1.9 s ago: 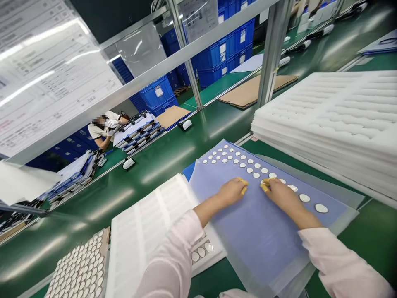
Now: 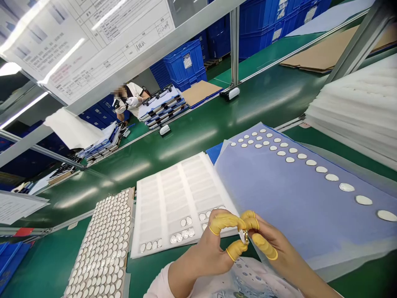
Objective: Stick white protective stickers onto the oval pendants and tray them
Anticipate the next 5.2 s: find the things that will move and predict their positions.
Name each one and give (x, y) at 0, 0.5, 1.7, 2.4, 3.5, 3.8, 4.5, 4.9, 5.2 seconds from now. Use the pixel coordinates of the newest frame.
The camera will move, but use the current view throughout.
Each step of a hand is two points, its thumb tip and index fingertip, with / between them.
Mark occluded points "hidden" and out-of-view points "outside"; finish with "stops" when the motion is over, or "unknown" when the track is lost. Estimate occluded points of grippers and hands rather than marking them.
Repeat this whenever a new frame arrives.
oval gold-rimmed pendant: (243, 236) (235, 232) (208, 241) (195, 232) (168, 227) (172, 226) stops
oval gold-rimmed pendant: (246, 236) (239, 232) (231, 241) (218, 233) (177, 224) stops
oval gold-rimmed pendant: (363, 199) (363, 199) (363, 199) (363, 199) (363, 199) (363, 199) (363, 199) (371, 200) (372, 198)
left hand: (243, 244)/(240, 226) (234, 229)/(231, 224) (199, 245)/(212, 233) (185, 236)/(199, 224) (162, 232)/(169, 232) (161, 235)/(170, 231) (224, 197)/(233, 197) (359, 207)/(368, 210) (357, 202)/(365, 208)
right hand: (250, 230)/(247, 242) (240, 238)/(232, 225) (232, 252)/(225, 232) (215, 238)/(209, 227) (179, 233)/(180, 227) (190, 228)/(185, 225) (392, 220)/(384, 226) (383, 217)/(381, 221) (386, 217)/(378, 220)

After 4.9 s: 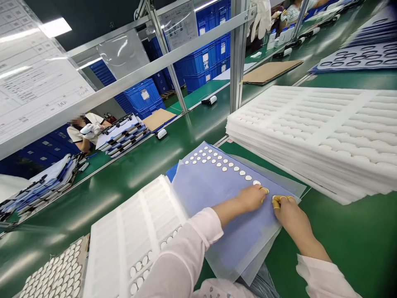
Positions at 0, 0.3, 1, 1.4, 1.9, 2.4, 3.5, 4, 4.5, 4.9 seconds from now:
oval gold-rimmed pendant: (265, 190) (267, 188) (207, 239) (185, 253) (177, 263) hidden (147, 275) (136, 288) (116, 296) (109, 296)
oval gold-rimmed pendant: (276, 199) (276, 199) (213, 237) (195, 250) (186, 261) hidden (175, 271) (168, 277) (154, 281) (152, 278)
left hand: (261, 197)/(267, 197) (260, 194)/(265, 197) (212, 253)/(209, 242) (193, 272)/(190, 258) (189, 278)/(180, 236) (180, 258)/(188, 255) (151, 290)/(164, 260) outside/(155, 271) outside/(140, 278) outside/(132, 282)
right hand: (275, 200)/(277, 203) (275, 200)/(274, 203) (217, 246)/(213, 250) (199, 259)/(197, 266) (196, 257)/(192, 260) (180, 254)/(186, 264) (174, 277)/(174, 262) (168, 287)/(163, 270) (154, 290)/(151, 273) (151, 289)/(146, 273)

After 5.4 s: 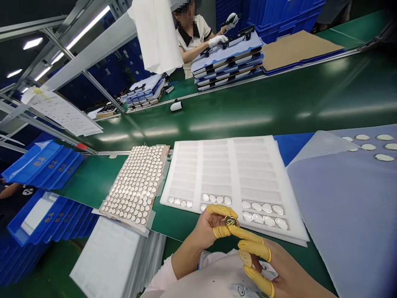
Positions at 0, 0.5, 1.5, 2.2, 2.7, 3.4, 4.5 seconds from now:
oval gold-rimmed pendant: (230, 221) (211, 209) (190, 195) stops
oval gold-rimmed pendant: (246, 258) (259, 243) (284, 259) (275, 239) (276, 238) (185, 195) hidden
left hand: (232, 235)/(226, 216) (186, 199)/(188, 194) (292, 272)/(286, 260) (266, 223)/(258, 241) (272, 236)/(258, 241) (179, 198)/(183, 198) (333, 196)/(354, 202)
right hand: (247, 262)/(247, 265) (258, 250)/(250, 233) (286, 262)/(273, 272) (271, 239)/(275, 253) (277, 237)/(281, 261) (316, 244)/(310, 263) outside

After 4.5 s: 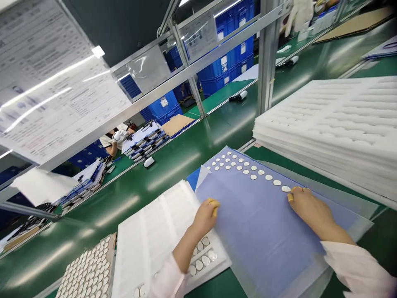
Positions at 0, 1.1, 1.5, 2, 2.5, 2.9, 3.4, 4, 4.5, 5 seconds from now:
oval gold-rimmed pendant: (253, 176) (263, 216) (238, 252) (219, 275) (217, 279) (212, 269) (197, 276) (183, 291) (152, 286) outside
oval gold-rimmed pendant: (286, 189) (272, 218) (241, 261) (221, 275) (211, 281) (212, 270) (205, 280) (183, 293) (183, 283) (139, 292)
left hand: (213, 209)/(222, 206) (263, 221)/(263, 223) (244, 275)/(240, 267) outside/(211, 257) (211, 284)/(221, 274) (207, 264)/(212, 257) (192, 290)/(194, 260) outside/(180, 273) (154, 279)/(152, 270) outside
right hand: (285, 192)/(289, 195) (274, 223)/(274, 223) (250, 266)/(246, 272) (232, 282)/(228, 289) (210, 270)/(219, 288) (217, 276)/(213, 272) (214, 286)/(207, 274) (199, 295)/(195, 278) (192, 297)/(191, 271) outside/(138, 293)

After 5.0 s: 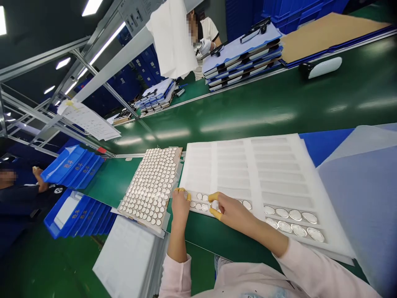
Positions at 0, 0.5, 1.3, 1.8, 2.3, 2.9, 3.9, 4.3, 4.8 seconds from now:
oval gold-rimmed pendant: (215, 204) (192, 192) hidden hidden hidden hidden (249, 216) stops
left hand: (186, 195)/(185, 191) (186, 195)/(184, 191) (216, 184)/(216, 184) outside outside outside outside outside outside
right hand: (213, 208)/(210, 202) (195, 199)/(194, 192) (291, 192)/(280, 187) outside outside outside outside outside outside

